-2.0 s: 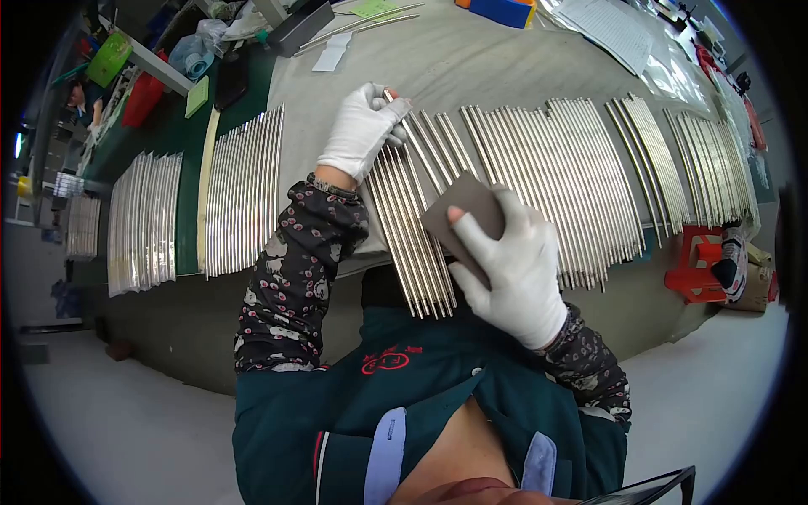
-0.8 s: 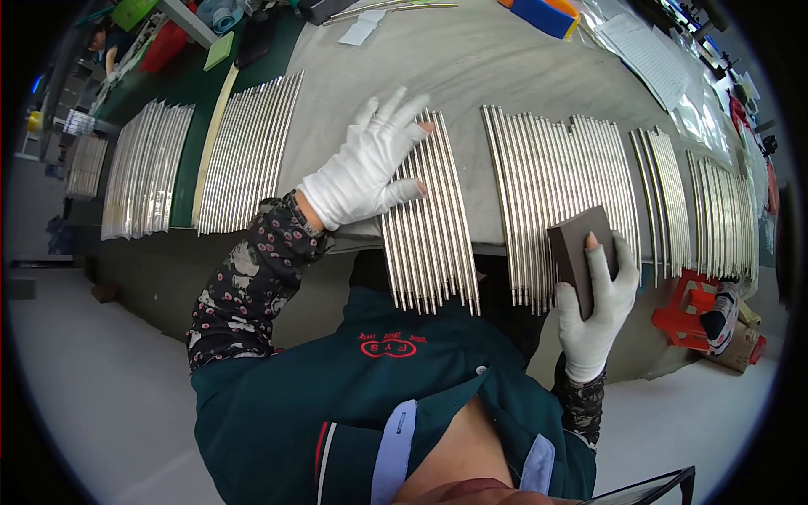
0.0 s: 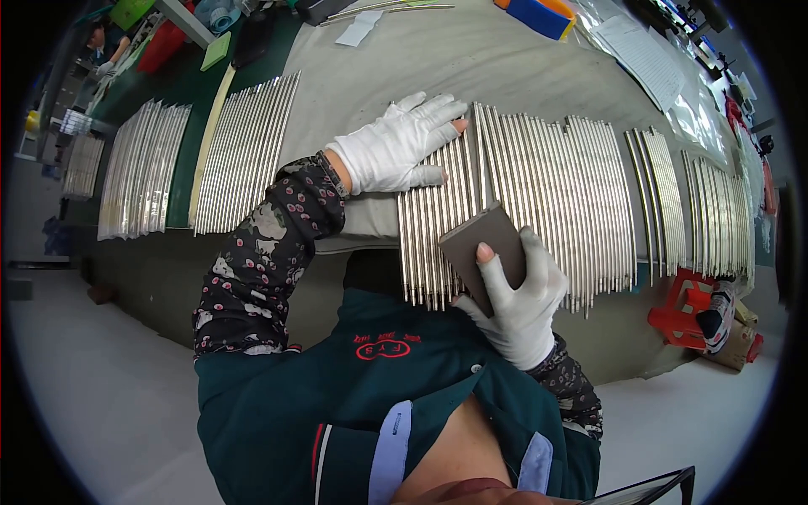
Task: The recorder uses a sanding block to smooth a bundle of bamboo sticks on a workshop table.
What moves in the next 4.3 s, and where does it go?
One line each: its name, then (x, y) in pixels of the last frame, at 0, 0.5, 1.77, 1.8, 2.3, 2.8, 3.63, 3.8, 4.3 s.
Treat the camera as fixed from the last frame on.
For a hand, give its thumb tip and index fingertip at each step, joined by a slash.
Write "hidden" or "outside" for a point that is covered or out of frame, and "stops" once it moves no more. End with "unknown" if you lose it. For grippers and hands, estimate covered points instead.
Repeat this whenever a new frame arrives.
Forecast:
dark brown sanding block: (484, 254) (620, 257) (683, 199) stops
large bundle of shiny sticks: (438, 212) (442, 208) (514, 208) (515, 207) (526, 204) (555, 34) (511, 168) (501, 178) (460, 179)
left hand: (443, 176)/(459, 119) (456, 201)/(492, 151) (416, 241)/(481, 221) (421, 241)/(489, 225) (518, 259)/(550, 271) (572, 66)/(574, 22) (528, 128)/(487, 91) (524, 155)/(521, 97) (460, 174)/(465, 119)
right hand: (465, 302)/(479, 244) (584, 276)/(634, 241) (576, 282)/(549, 295) (570, 276)/(540, 286) (519, 304)/(492, 295) (581, 67)/(580, 79) (484, 210)/(488, 192) (475, 213)/(479, 194) (487, 311)/(492, 318)

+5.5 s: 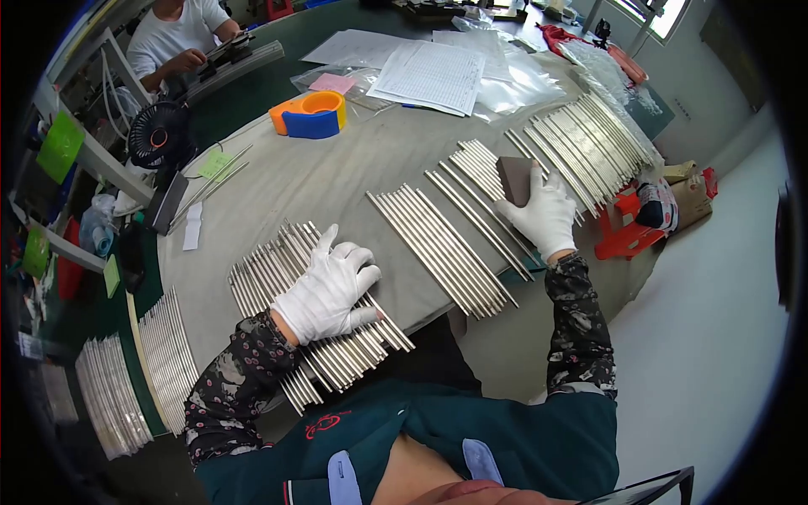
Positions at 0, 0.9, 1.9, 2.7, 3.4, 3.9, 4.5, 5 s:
dark brown sanding block: (516, 181) (556, 170) stops
bundle of shiny sticks: (489, 205) (448, 242) (514, 230) (421, 234) (416, 245) (432, 237) (417, 252) (423, 255)
left hand: (379, 316)/(372, 275) (431, 307)/(489, 240) (509, 247)/(517, 214) (394, 215)/(373, 168) (453, 261)/(461, 218) (449, 275)/(460, 217) (401, 199)/(405, 157) (409, 186)/(413, 159)
right hand: (504, 204)/(539, 166) (473, 239)/(484, 231) (628, 231)/(509, 256) (439, 281)/(446, 250) (651, 452)/(678, 399) (680, 398)/(698, 349) (496, 256)/(498, 226) (519, 282)/(532, 242)

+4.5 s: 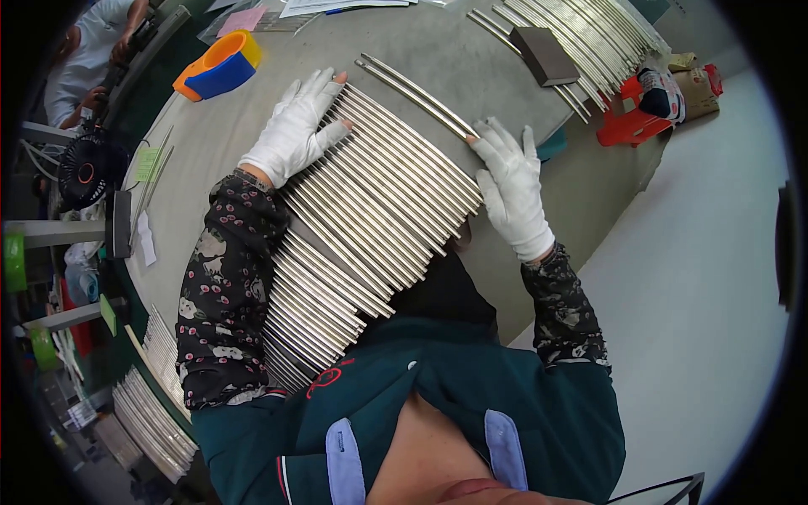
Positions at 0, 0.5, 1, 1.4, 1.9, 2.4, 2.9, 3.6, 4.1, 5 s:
dark brown sanding block: (544, 56) (544, 56) (544, 56) (544, 56) (533, 50) (515, 173) (519, 243) (535, 197) (532, 195) (508, 202)
bundle of shiny sticks: (379, 187) (386, 191) (388, 185) (399, 166) (412, 153) (413, 148) (418, 149) (414, 145) (411, 143) (406, 144)
left hand: (349, 125)/(342, 73) (352, 108)/(353, 72) (393, 159)/(392, 100) (427, 151)/(426, 97) (436, 128)/(440, 84) (443, 123)/(446, 81) (445, 125)/(443, 67) unknown
right hand: (480, 172)/(476, 134) (513, 212)/(525, 153) (526, 201)/(539, 153) (557, 179)/(568, 148) (510, 63)/(553, 34) (509, 210)/(519, 162) (514, 273)/(526, 232) (523, 227)/(545, 180) (522, 225)/(539, 181) (501, 236)/(514, 189)

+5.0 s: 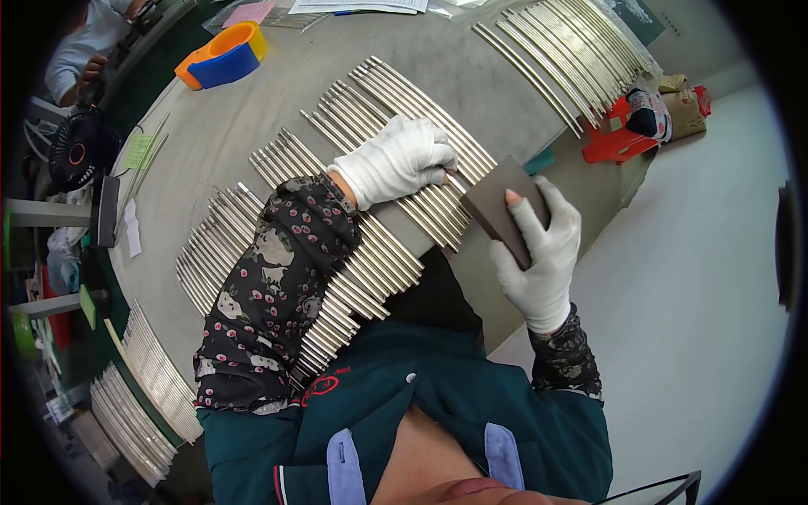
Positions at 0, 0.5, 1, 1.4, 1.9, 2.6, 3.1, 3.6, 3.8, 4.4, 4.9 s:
dark brown sanding block: (506, 210) (529, 182) (528, 177) (549, 187) (550, 205) (523, 224) (488, 254) (531, 222) (483, 228) (554, 185) (542, 222)
bundle of shiny sticks: (407, 149) (407, 148) (409, 146) (410, 147) (410, 152) (410, 147) (415, 149) (427, 134) (427, 130) (430, 129) (434, 126)
left hand: (446, 184)/(445, 172) (449, 181)/(447, 172) (451, 177)/(447, 169) (447, 181)/(443, 170) (452, 155)/(466, 119) (464, 142)/(468, 106) (366, 182)/(379, 125) (421, 144)/(428, 97) (435, 135)/(444, 92) (444, 128)/(452, 83) (334, 222)/(345, 157)
right hand: (496, 243)/(512, 197) (524, 203)/(537, 166) (518, 208)/(531, 163) (533, 215)/(544, 176) (536, 230)/(554, 194) (518, 251)/(524, 214) (481, 283)/(488, 245) (522, 248)/(536, 209) (479, 265)/(485, 222) (550, 203)/(567, 170) (538, 238)/(556, 204)

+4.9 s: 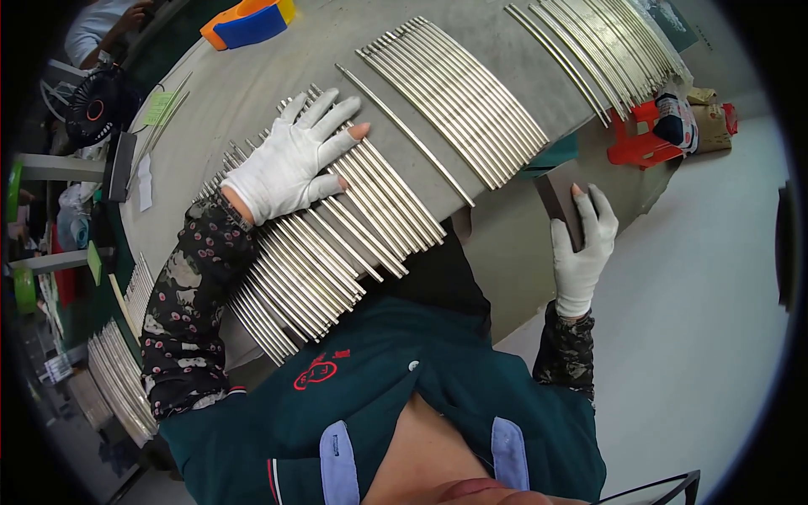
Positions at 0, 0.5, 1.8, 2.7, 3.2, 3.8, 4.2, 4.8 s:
dark brown sanding block: (563, 206) (501, 246) (546, 226) (535, 185) (536, 181) (482, 237) (536, 230) (470, 263)
large bundle of shiny sticks: (316, 230) (272, 260) stops
bundle of shiny sticks: (460, 98) (442, 125) (433, 125) (427, 122) (427, 121) (430, 124) (427, 125) (438, 122)
left hand: (349, 187)/(367, 123) (359, 86)/(360, 43) (435, 186)/(431, 168) (441, 188)/(437, 170) (440, 186)/(432, 173) (438, 187)/(432, 172) (413, 162)/(432, 141) (375, 135)/(373, 66)
right hand: (557, 225)/(578, 191) (495, 275)/(506, 235) (536, 252)/(558, 212) (513, 219)/(530, 177) (514, 220)/(524, 172) (480, 273)/(479, 231) (528, 257)/(542, 216) (466, 295)/(471, 254)

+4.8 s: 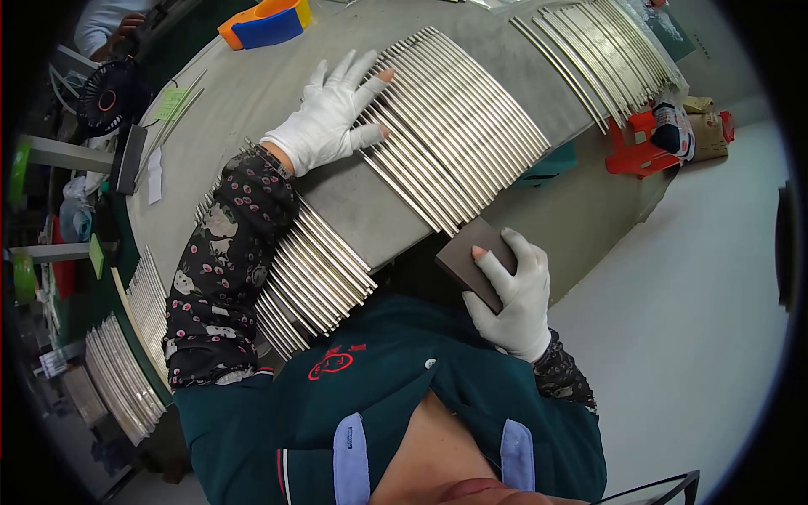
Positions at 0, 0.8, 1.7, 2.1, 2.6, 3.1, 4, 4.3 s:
dark brown sanding block: (477, 261) (484, 262) (478, 190) (487, 199) (482, 198) (482, 261) (466, 213) (467, 213)
left hand: (388, 137)/(387, 71) (351, 136)/(357, 79) (385, 197)/(401, 133) (385, 192)/(402, 129) (387, 186)/(407, 126) (390, 172)/(410, 119) (401, 150)/(395, 93) (404, 149)/(398, 91)
right hand: (472, 293)/(479, 251) (479, 295)/(487, 251) (473, 223)/(477, 178) (486, 233)/(491, 189) (482, 232)/(482, 185) (478, 293)/(486, 253) (465, 250)/(467, 207) (463, 245)/(465, 203)

